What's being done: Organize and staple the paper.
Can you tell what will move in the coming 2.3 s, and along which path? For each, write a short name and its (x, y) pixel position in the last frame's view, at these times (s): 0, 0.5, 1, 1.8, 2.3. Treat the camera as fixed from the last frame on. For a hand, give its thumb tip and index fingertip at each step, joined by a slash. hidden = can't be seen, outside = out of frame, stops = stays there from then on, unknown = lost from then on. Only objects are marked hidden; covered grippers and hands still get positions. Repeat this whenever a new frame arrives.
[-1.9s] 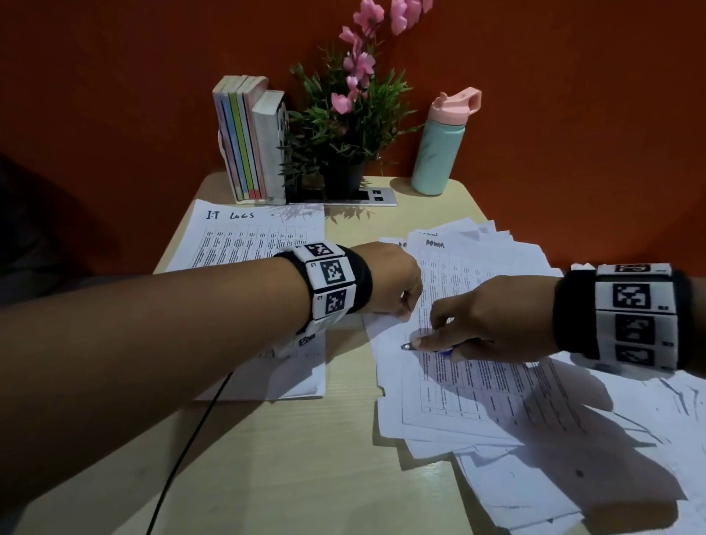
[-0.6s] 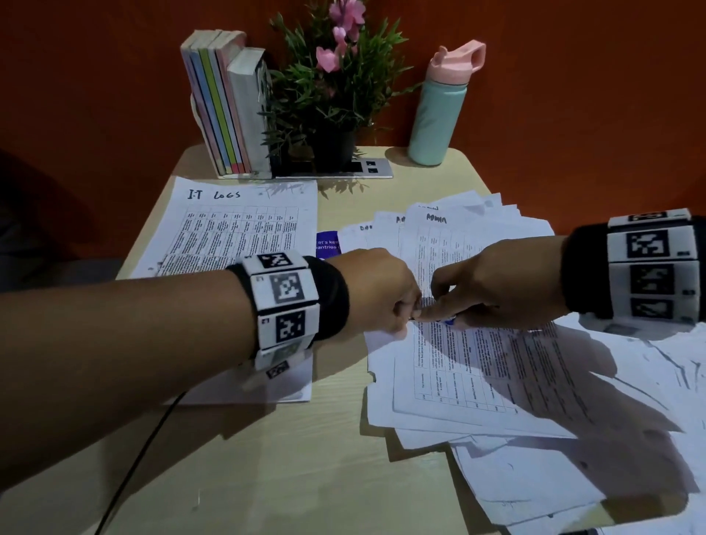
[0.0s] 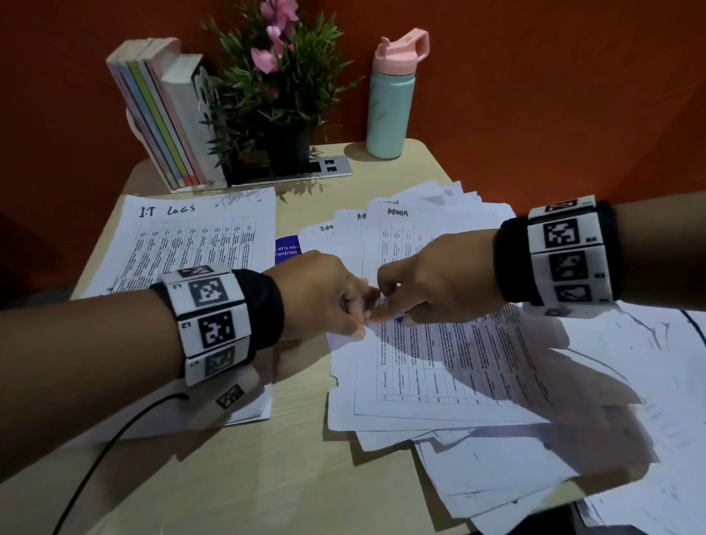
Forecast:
blue stapler: (400, 320) (413, 308) (414, 309) (392, 320) (380, 316)
right hand: (399, 315)/(361, 319) (405, 305)/(366, 306) (404, 309)/(365, 312) (395, 321)/(352, 313) (385, 316)/(349, 310)

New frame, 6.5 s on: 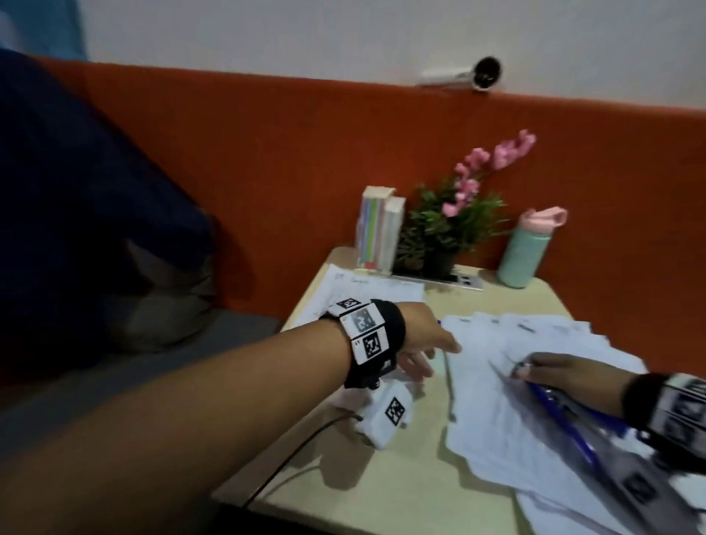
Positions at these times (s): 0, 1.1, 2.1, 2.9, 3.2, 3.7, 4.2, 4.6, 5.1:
blue stapler: hidden (547, 423) (600, 416) (581, 376) stops
set of printed sheets headed Admin: (513, 408) (507, 444) (449, 353) (418, 337) (451, 350) (458, 344) (467, 340) (468, 333) (453, 322)

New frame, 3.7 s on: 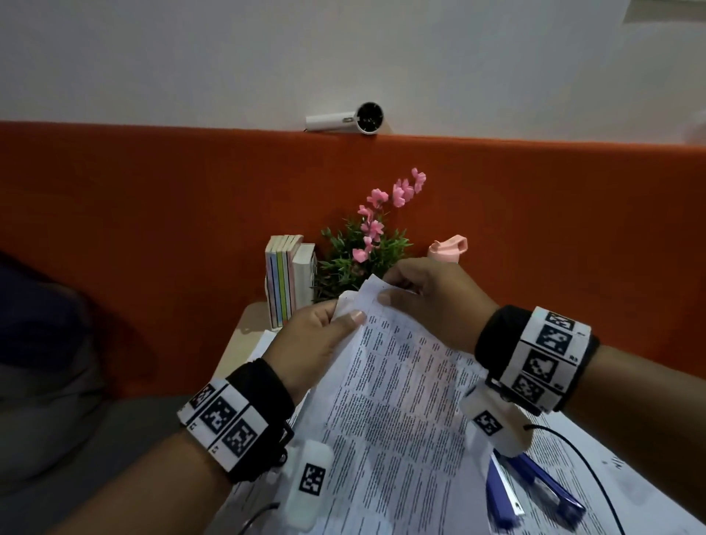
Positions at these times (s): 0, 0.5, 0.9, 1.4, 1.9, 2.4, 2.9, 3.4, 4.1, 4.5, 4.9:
blue stapler: (527, 485) (527, 485) (527, 485) (527, 485) (527, 485) (527, 485) (527, 485) (527, 485) (527, 485) (503, 501) (515, 355)
set of printed sheets headed Admin: (392, 419) (398, 418) (395, 413) (378, 405) (376, 391) (377, 382) (392, 387) (395, 398) (360, 399) (340, 412) (354, 421)
left hand: (359, 313)/(374, 314) (353, 290)/(377, 291) (357, 283)/(372, 268) (349, 290)/(371, 294) (342, 293)/(353, 301) (324, 295)/(340, 286) (337, 303)/(341, 326) (336, 303)/(350, 319) (314, 297)/(318, 308) (290, 313)/(287, 336) (309, 314)/(309, 332)
right hand: (379, 295)/(384, 295) (375, 292)/(374, 289) (358, 284)/(334, 252) (353, 262)/(346, 251) (356, 260)/(369, 262) (396, 280)/(400, 284) (360, 260)/(335, 235) (360, 256)/(327, 245) (480, 257)/(481, 271) (445, 483)/(474, 428) (508, 314)/(501, 322)

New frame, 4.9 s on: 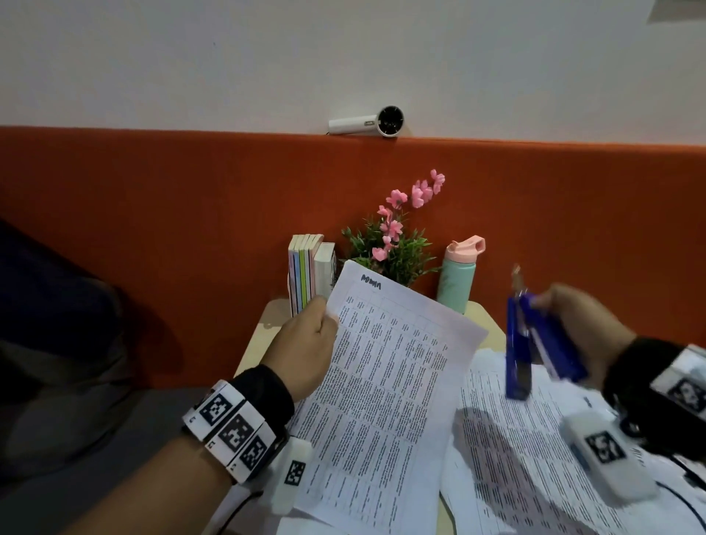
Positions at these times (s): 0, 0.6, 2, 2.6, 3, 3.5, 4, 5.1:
blue stapler: (535, 342) (433, 248) (507, 416) (508, 429) (541, 438) (547, 427) (550, 428) (563, 486)
set of printed sheets headed Admin: (381, 403) (420, 422) (307, 412) (331, 445) stops
set of printed sheets headed Admin: (524, 452) (524, 452) (524, 452) (524, 452) (524, 452) (531, 460) (520, 468) (516, 515)
left hand: (334, 307)/(333, 324) (382, 322)/(373, 339) (259, 354)/(257, 363) (337, 339)/(328, 331) (437, 386)/(415, 381) (430, 377)/(417, 381) (426, 371)/(425, 365) (427, 430)/(423, 384)
right hand: (526, 310)/(519, 318) (448, 192)/(432, 203) (467, 365)/(483, 384) (477, 384)/(483, 394) (496, 389)/(498, 391) (494, 383)/(489, 373) (506, 378)/(488, 358) (497, 439)/(467, 425)

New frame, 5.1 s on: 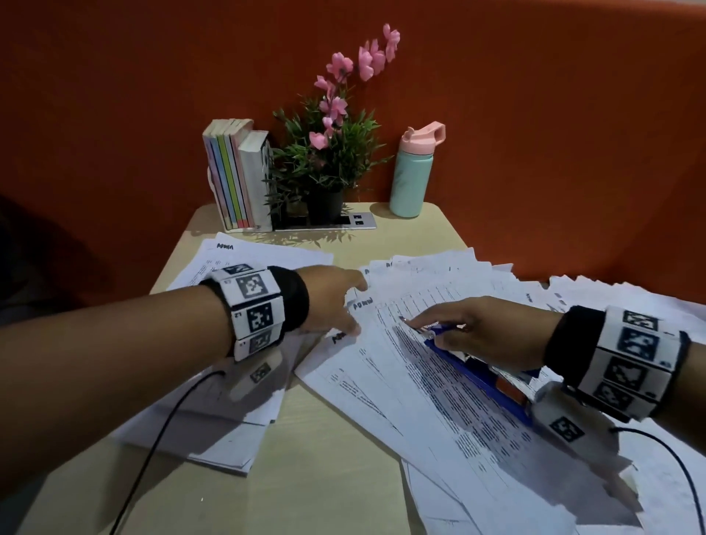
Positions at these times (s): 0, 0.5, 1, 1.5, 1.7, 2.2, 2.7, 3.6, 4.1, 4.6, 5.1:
blue stapler: (483, 373) (481, 375) (489, 364) (480, 362) (477, 363) (462, 354) (480, 361) (503, 395) (504, 391) (497, 394) (472, 386)
set of printed sheets headed Admin: (436, 403) (440, 407) (441, 397) (440, 397) (440, 397) (440, 397) (435, 394) (439, 380) (436, 377) (448, 384) (441, 394)
left hand: (364, 328)/(365, 285) (371, 342)/(379, 321) (388, 336)/(408, 301) (389, 337)/(406, 301) (388, 337)/(406, 304) (386, 339)/(394, 317) (396, 332)/(343, 326) (379, 287)/(357, 258) (373, 288)/(372, 301) (384, 320)/(370, 302) (372, 384)/(392, 325)
right hand: (432, 332)/(404, 321) (424, 342)/(399, 327) (436, 331)/(409, 322) (424, 329)/(397, 320) (417, 322)/(392, 318) (397, 317)/(368, 312) (438, 316)/(413, 305) (449, 347)/(422, 329) (453, 342)/(425, 323) (434, 353)/(396, 336) (412, 361)/(372, 353)

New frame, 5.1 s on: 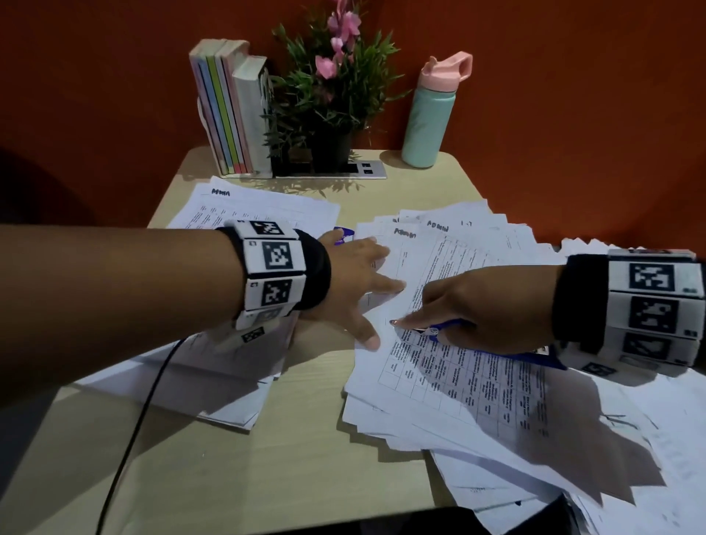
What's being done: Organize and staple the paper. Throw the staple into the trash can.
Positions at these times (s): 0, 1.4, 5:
blue stapler: (491, 347) (442, 302) hidden
left hand: (381, 342)/(403, 281) (361, 307)/(370, 259) unknown
right hand: (427, 319)/(383, 310) (415, 314)/(383, 260) unknown

